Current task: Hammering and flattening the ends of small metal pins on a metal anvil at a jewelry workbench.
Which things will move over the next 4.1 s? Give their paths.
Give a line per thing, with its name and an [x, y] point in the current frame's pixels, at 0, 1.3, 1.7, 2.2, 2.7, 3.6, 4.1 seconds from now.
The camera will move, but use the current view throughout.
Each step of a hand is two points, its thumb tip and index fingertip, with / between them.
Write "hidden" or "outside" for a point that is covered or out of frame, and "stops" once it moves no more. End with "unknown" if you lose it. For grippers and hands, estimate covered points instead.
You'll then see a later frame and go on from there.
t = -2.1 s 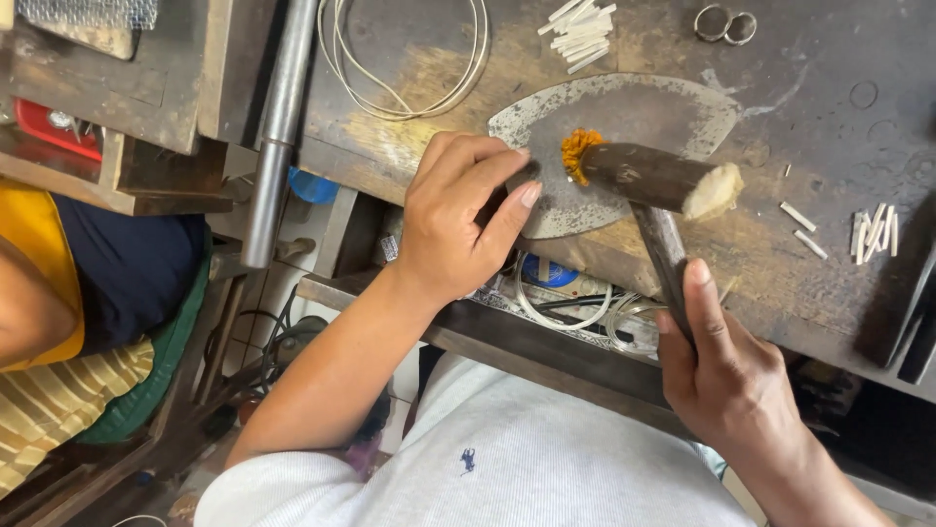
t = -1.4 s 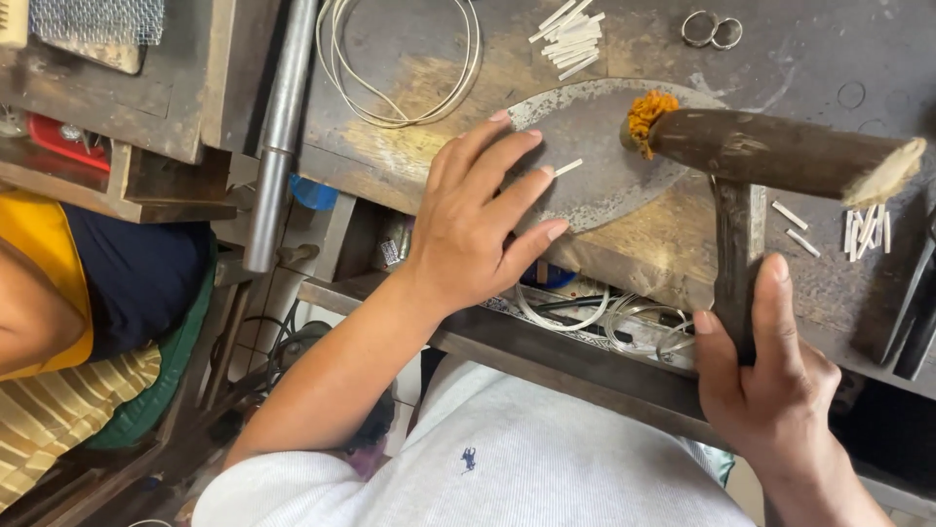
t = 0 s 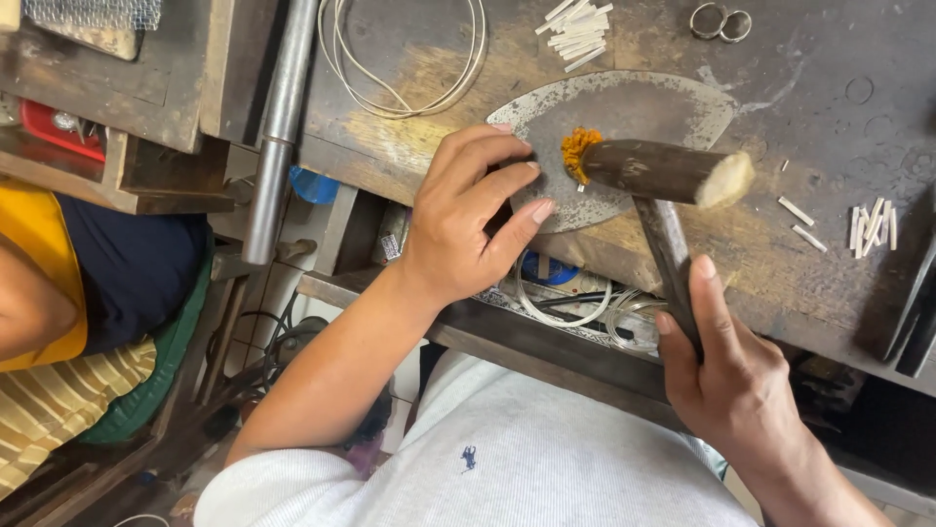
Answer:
hammer with orange cloth on its head: [655, 205] [776, 92] [764, 100] [788, 91] [694, 173] [656, 173] [712, 124]
small silver pin: [581, 184] [628, 270] [640, 293] [644, 290] [580, 152] [567, 153] [599, 165]
left hand: [548, 201]/[535, 173] [615, 288]/[615, 276] [622, 291]/[625, 284] [616, 293]/[608, 303] [555, 156]/[553, 169] [552, 156]/[530, 172] [561, 176]/[568, 199]
right hand: [665, 328]/[706, 272] [679, 285]/[791, 177] [659, 289]/[787, 169] [662, 289]/[804, 190] [702, 308]/[760, 257] [681, 301]/[715, 244] [689, 281]/[773, 225]

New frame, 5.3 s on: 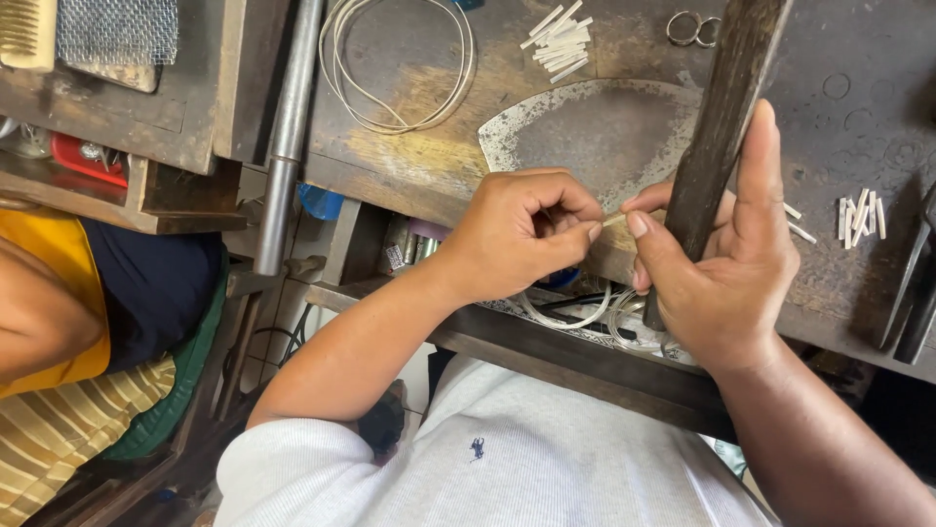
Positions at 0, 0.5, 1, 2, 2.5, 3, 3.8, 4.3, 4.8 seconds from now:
hammer with orange cloth on its head: [740, 66] [652, 178] [639, 190] [706, 167] [680, 184] [625, 166] [630, 198] [634, 213] [639, 173]
small silver pin: [613, 218] [560, 166] [563, 168] [569, 172] [562, 165] stops
left hand: [597, 228]/[593, 233] [540, 167]/[526, 191] [538, 172]/[520, 191] [559, 195]/[551, 207] [550, 168]/[552, 173] [520, 145]/[529, 151] [521, 146]/[528, 148] [521, 140]/[528, 143] [512, 141]/[519, 142]
right hand: [637, 217]/[774, 117] [674, 298]/[717, 247] [673, 305]/[697, 250] [698, 301]/[757, 247] [669, 303]/[728, 258] [644, 296]/[681, 234] [655, 316]/[686, 261] [656, 320]/[688, 271] [659, 300]/[699, 245]

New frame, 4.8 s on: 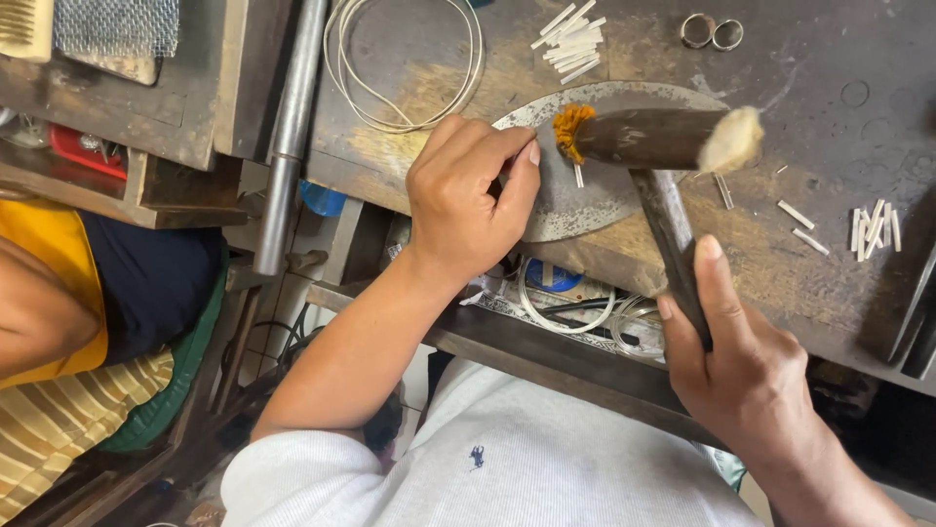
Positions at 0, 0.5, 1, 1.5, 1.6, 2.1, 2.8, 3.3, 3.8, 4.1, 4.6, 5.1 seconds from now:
hammer with orange cloth on its head: [654, 177] [632, 165] [644, 210] [737, 180] [757, 149] [744, 82] [748, 62] [717, 71] [705, 117] [648, 189] [695, 193] [695, 132]
small silver pin: [578, 170] [578, 170] [578, 170] [578, 169] [580, 172] [612, 221] [631, 246] [622, 253] [558, 159] [551, 164] [556, 161] [590, 189]
left hand: [526, 142]/[533, 143] [526, 143]/[533, 143] [526, 140]/[533, 144] [577, 187]/[570, 150] [585, 210]/[574, 157] [620, 236]/[604, 235] [612, 242]/[616, 247] [595, 253]/[597, 261] [532, 168]/[527, 183] [533, 164]/[512, 190] [523, 165]/[509, 192] [555, 206]/[558, 224]
right hand: [670, 307]/[714, 252] [656, 301]/[689, 236] [667, 325]/[699, 272] [705, 313]/[785, 261] [711, 299]/[801, 241] [673, 266]/[765, 161] [654, 262]/[764, 142] [645, 266]/[752, 158] [688, 273]/[763, 210] [678, 310]/[713, 259] [692, 310]/[755, 261] [653, 283]/[752, 229]

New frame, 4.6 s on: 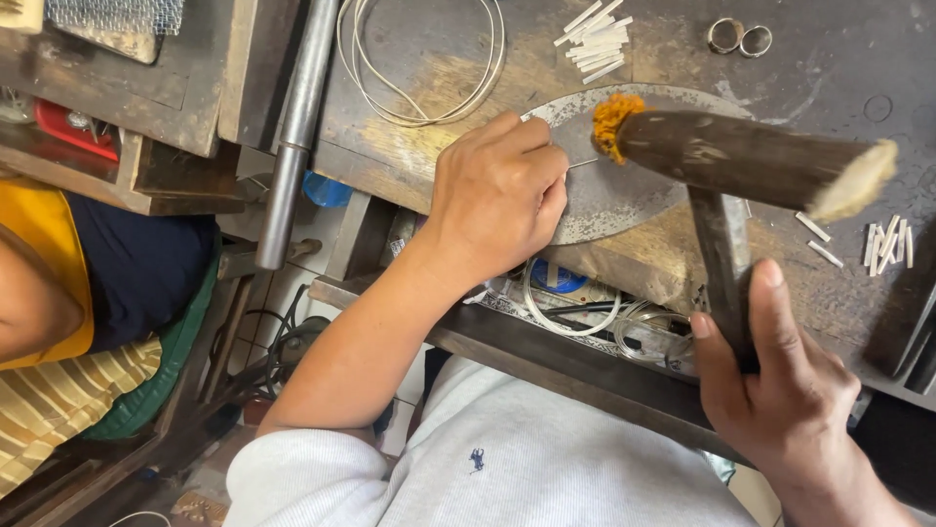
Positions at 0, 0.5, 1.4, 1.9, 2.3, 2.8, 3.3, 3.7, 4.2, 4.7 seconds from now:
hammer with orange cloth on its head: [717, 202] [728, 141] [850, 76] [831, 82] [689, 184] [663, 188] [714, 179] [725, 175] [664, 184] [672, 223]
small silver pin: [581, 164] [622, 196] [659, 268] [616, 188] [592, 162] [595, 160] [599, 159] [604, 156] [601, 183] [601, 183]
left hand: [544, 166]/[529, 193] [578, 211]/[581, 230] [632, 269]/[633, 281] [582, 201]/[585, 213] [568, 165]/[561, 179] [570, 165]/[554, 186] [561, 161]/[560, 181] [580, 179]/[581, 181] [562, 149]/[568, 152] [539, 137]/[550, 141]
right hand: [706, 319]/[777, 274] [672, 293]/[783, 244] [681, 258]/[833, 182] [717, 251]/[847, 194] [700, 313]/[749, 263] [689, 318]/[726, 260] [712, 312]/[772, 261] [719, 311]/[781, 261] [681, 311]/[718, 260] [681, 331]/[729, 290]

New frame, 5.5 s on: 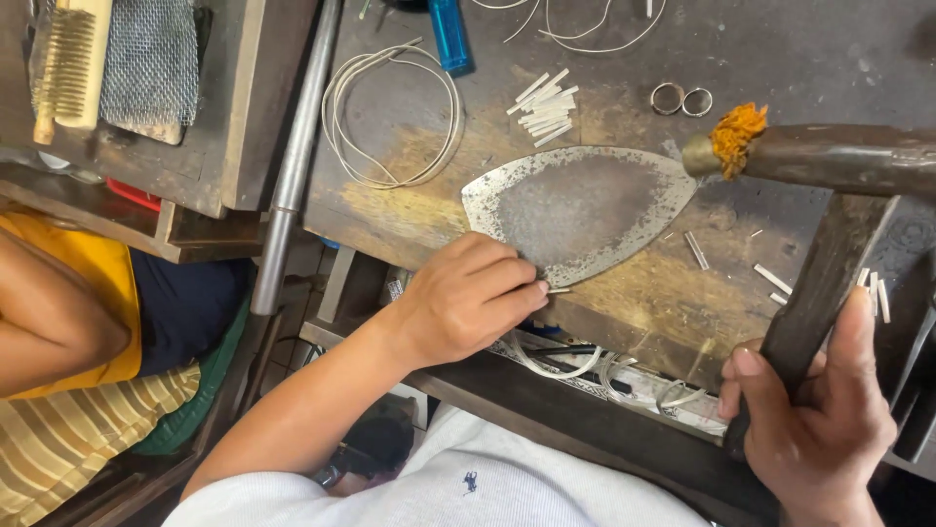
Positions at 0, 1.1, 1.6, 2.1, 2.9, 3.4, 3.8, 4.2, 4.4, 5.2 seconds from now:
hammer with orange cloth on its head: [854, 217] [895, 211] outside outside [681, 252] [657, 267] [630, 254] [697, 247] [715, 240] [630, 259]
small silver pin: [554, 291] [596, 98] hidden hidden hidden hidden hidden hidden hidden hidden
small silver pin: [772, 278] [772, 278] [789, 282] [708, 258] [560, 216] [525, 235] [525, 235] [525, 244] [525, 248] [508, 245]
left hand: [546, 292]/[532, 293] [548, 112]/[582, 92] [776, 276]/[806, 261] [668, 222]/[700, 217] [540, 271]/[546, 253] [477, 233]/[486, 232] [471, 232]/[478, 230] [526, 277]/[531, 251] [529, 298]/[521, 280] [491, 249]/[491, 255]
right hand: [747, 361]/[857, 312] [769, 351]/[892, 274] [852, 339]/outside [844, 348]/outside [682, 395]/[736, 325] [665, 393]/[703, 355] [646, 388]/[676, 336] [678, 383]/[735, 330] [691, 379]/[748, 335] [645, 383]/[676, 334]

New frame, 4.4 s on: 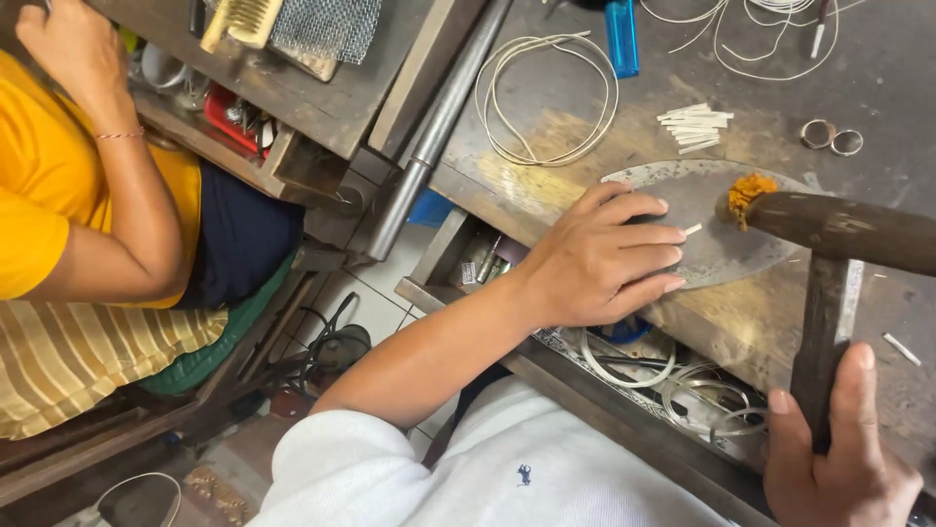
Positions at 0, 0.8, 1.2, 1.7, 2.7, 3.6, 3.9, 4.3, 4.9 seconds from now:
hammer with orange cloth on its head: [835, 266] [748, 270] [735, 273] [727, 260] [744, 271] [808, 264] [805, 266] [794, 268] [746, 272]
left hand: [682, 279]/[671, 262] [666, 224]/[655, 232] [659, 212]/[647, 226] [654, 209]/[647, 222] [671, 233]/[663, 222] [686, 233]/[667, 238] [682, 249]/[679, 239] [683, 256]/[666, 257] [656, 212]/[650, 221]
right hand: [783, 395]/[858, 359] [739, 390]/[793, 345] [730, 389]/[775, 345] [727, 386]/[770, 335] [737, 393]/[786, 345] [765, 398]/[841, 351] [767, 403]/[844, 353] [764, 400]/[831, 356] [743, 401]/[789, 348]

